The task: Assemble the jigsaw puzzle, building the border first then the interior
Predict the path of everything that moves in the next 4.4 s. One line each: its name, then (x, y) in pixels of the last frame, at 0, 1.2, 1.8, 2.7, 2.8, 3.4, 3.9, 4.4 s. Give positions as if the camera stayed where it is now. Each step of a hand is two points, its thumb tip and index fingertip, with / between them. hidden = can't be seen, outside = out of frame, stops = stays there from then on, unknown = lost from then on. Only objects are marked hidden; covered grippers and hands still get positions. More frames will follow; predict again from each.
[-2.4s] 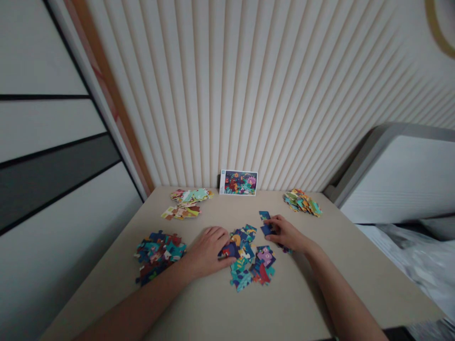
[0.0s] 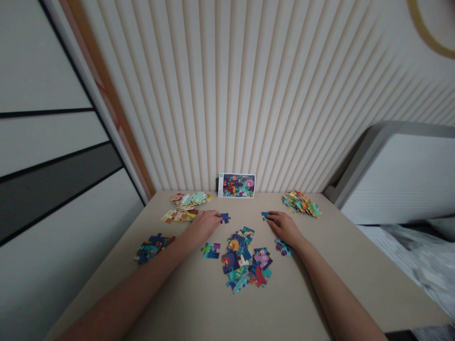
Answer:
puzzle piece with orange shell: (233, 243) (233, 243) (233, 243) (262, 231) (265, 245) (266, 256) hidden hidden
bunch of pink and purple puzzle pieces: (261, 264) (261, 264) (261, 264) (261, 264) (261, 264) (263, 266) (260, 266) (270, 245)
purple puzzle piece with red creature: (230, 261) (230, 261) (230, 261) (230, 261) (230, 261) (229, 270) stops
left hand: (220, 223)/(223, 223) (210, 238)/(219, 236) (223, 259)/(227, 248) (224, 261)/(230, 249) (226, 265)/(232, 250) (232, 283)/(237, 264) (231, 287)/(236, 260) (231, 289)/(236, 262)
right hand: (270, 221)/(265, 217) (264, 226)/(258, 222) (244, 248)/(242, 239) (268, 228)/(268, 227) (269, 240)/(268, 240) (268, 263)/(268, 253) (267, 283)/(254, 265) (274, 253)/(268, 246)

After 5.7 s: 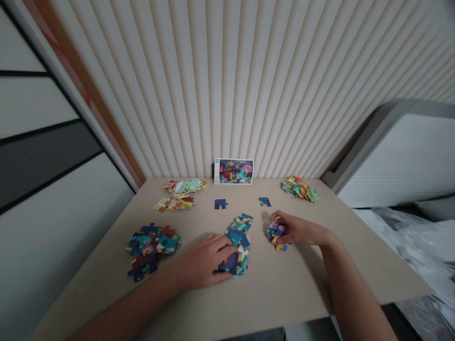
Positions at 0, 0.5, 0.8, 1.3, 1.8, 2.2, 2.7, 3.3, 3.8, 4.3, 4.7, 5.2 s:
bunch of pink and purple puzzle pieces: (277, 233) (255, 223) (262, 222) (271, 223) (270, 221) (274, 222) (281, 222) (281, 222) (281, 222) (281, 222) (281, 222) (268, 223)
purple puzzle piece with red creature: (229, 262) (229, 263) (227, 262) (212, 237) (211, 232) (210, 224) (207, 221) (206, 224) stops
light blue leaf corner puzzle piece: (242, 267) (242, 267) (242, 267) (242, 267) (242, 267) (242, 267) (242, 267) (242, 267) (235, 266) (222, 281) (220, 281) (216, 277)
left hand: (232, 278)/(240, 253) (232, 279)/(239, 254) (231, 277)/(238, 251) (215, 244)/(222, 227) (214, 240)/(218, 221) (209, 229)/(216, 215) (210, 231)/(215, 225) (216, 236)/(217, 223) (233, 282)/(234, 260) (218, 280)/(226, 275) (219, 300)/(230, 280) (208, 289)/(225, 282)
right hand: (277, 243)/(270, 224) (254, 229)/(249, 216) (261, 226)/(254, 214) (273, 226)/(262, 212) (276, 230)/(265, 214) (257, 231)/(249, 219) (251, 240)/(244, 231) (249, 254)/(239, 233) (259, 240)/(250, 223) (257, 240)/(248, 222) (250, 237)/(242, 222) (263, 218)/(257, 209)

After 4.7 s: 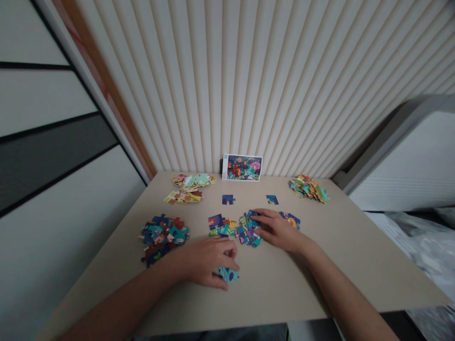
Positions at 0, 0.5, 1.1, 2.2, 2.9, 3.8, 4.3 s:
bunch of pink and purple puzzle pieces: (290, 221) (277, 220) (283, 220) (289, 214) (285, 214) (295, 215) (301, 216)
left hand: (226, 291)/(237, 273) (216, 280)/(232, 275) (216, 280)/(234, 270) (237, 258)/(245, 244) (235, 255)/(242, 246) stops
right hand: (257, 233)/(249, 218) (272, 215)/(265, 206) (288, 227)/(285, 215) (293, 210)/(291, 211) (283, 218)/(278, 207) (272, 217)/(267, 207) (268, 221)/(263, 212)

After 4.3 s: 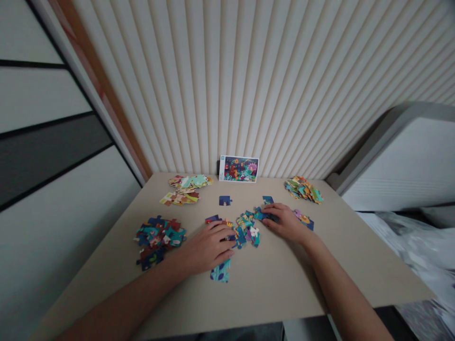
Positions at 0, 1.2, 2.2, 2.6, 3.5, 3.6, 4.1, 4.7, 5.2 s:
bunch of pink and purple puzzle pieces: (298, 215) (298, 215) (298, 215) (298, 215) (300, 231) (295, 228) (295, 243) hidden hidden
green and yellow corner puzzle piece: (247, 219) (261, 212) (288, 266) (289, 270) stops
left hand: (233, 253)/(237, 248) (231, 248)/(234, 248) (230, 251)/(233, 250) (220, 301)/(232, 289) (216, 270)/(226, 251) (219, 256)/(227, 235) (225, 238)/(230, 226) (224, 236)/(224, 225) (224, 238)/(225, 224)
right hand: (264, 222)/(259, 213) (265, 208)/(259, 207) (293, 277)/(286, 261) (296, 284)/(289, 270) (287, 226)/(283, 216) (283, 223)/(280, 212) (280, 226)/(276, 219) (279, 231)/(274, 218) (282, 225)/(275, 215)

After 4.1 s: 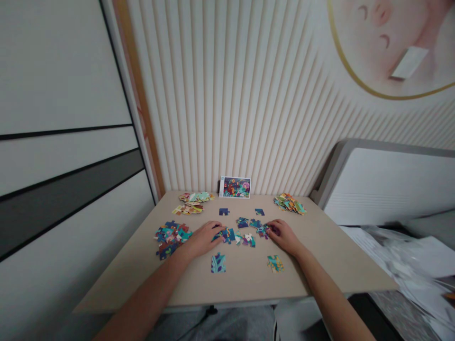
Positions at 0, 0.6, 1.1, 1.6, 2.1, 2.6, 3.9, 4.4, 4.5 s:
bunch of pink and purple puzzle pieces: (272, 230) hidden hidden (301, 236) stops
teal and orange puzzle piece: hidden hidden hidden hidden hidden hidden (223, 233) (236, 239) (237, 238)
navy and teal puzzle piece: (242, 223) (242, 223) (242, 223) (245, 223) (249, 223) (262, 227) hidden (263, 226) (263, 226)
left hand: (223, 239)/(227, 230) (222, 237)/(222, 229) (222, 239)/(224, 228) (222, 240)/(223, 228) (223, 240)/(224, 229) (222, 238)/(223, 227) (222, 239)/(225, 229) (232, 246)/(237, 235) (231, 246)/(236, 234)
right hand: (268, 230)/(265, 225) (267, 234)/(263, 224) (270, 230)/(264, 222) (251, 234)/(245, 227) (255, 236)/(250, 226) (268, 231)/(263, 228) (257, 232)/(252, 229) (240, 241)/(238, 240) (242, 239)/(241, 241)

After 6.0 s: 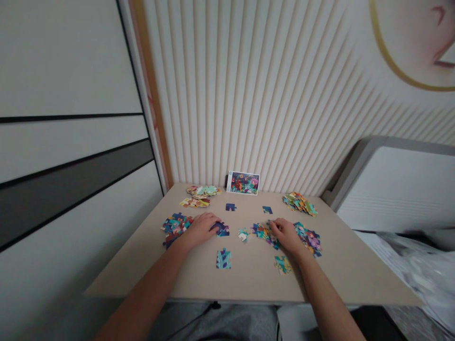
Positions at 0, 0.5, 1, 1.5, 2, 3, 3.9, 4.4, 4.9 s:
purple puzzle piece with red creature: (217, 226) (218, 227) (216, 220) (221, 223) (231, 216) stops
green and purple puzzle piece: (223, 231) (223, 231) (222, 230) (240, 226) (256, 227) stops
left hand: (217, 228)/(222, 224) (221, 231)/(225, 223) (218, 223)/(221, 219) (216, 222)/(217, 221) (228, 216)/(228, 214) (229, 216)/(231, 210) (225, 214)/(230, 210) stops
right hand: (270, 223)/(274, 233) (269, 224)/(272, 233) (226, 239)/(222, 226) (244, 233)/(242, 224) (262, 221)/(259, 224) (262, 221)/(259, 225) (264, 219)/(262, 224) (265, 217)/(263, 222) (309, 229)/(314, 232)

